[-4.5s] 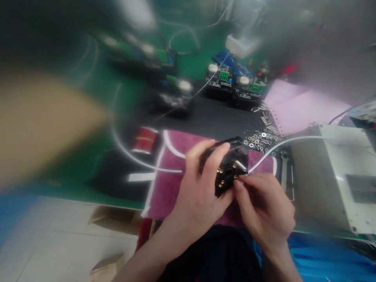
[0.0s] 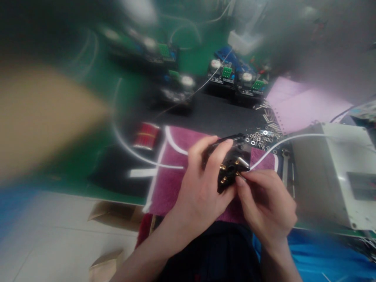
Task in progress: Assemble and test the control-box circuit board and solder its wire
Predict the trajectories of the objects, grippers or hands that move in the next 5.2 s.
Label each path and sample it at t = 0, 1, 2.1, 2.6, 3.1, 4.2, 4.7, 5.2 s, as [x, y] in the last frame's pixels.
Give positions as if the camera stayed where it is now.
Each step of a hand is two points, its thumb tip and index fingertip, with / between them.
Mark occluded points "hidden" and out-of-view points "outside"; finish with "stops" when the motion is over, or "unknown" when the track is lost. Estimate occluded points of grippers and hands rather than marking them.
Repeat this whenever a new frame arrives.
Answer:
right hand: [240, 182]/[242, 177] [240, 182]/[242, 177] [240, 182]/[243, 178] [241, 182]/[242, 177] [240, 183]/[244, 179] [240, 182]/[241, 181] [304, 161]/[304, 156] [266, 118]/[272, 119]

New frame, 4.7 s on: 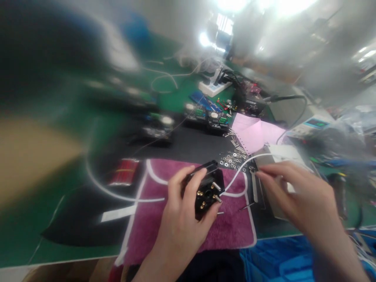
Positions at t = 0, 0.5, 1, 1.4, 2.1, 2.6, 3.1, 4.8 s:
black circuit board assembly with brass posts: [206, 188] [204, 188] [204, 192] [202, 195] [193, 202] [193, 202] [193, 202] hidden
silver metal standoff: hidden hidden hidden [242, 143] [221, 226] [203, 224] [213, 192] hidden
left hand: [208, 198]/[203, 171] [210, 199]/[205, 172] [212, 200]/[206, 173] [216, 203]/[205, 173] [173, 193]/[170, 185] [203, 230]/[203, 224] [180, 203]/[181, 195] unknown
right hand: [259, 177]/[259, 173] [234, 143]/[239, 143] [236, 144]/[239, 142] [244, 147]/[246, 146] [229, 227]/[227, 228] [214, 229]/[210, 228] [222, 212]/[211, 202] unknown

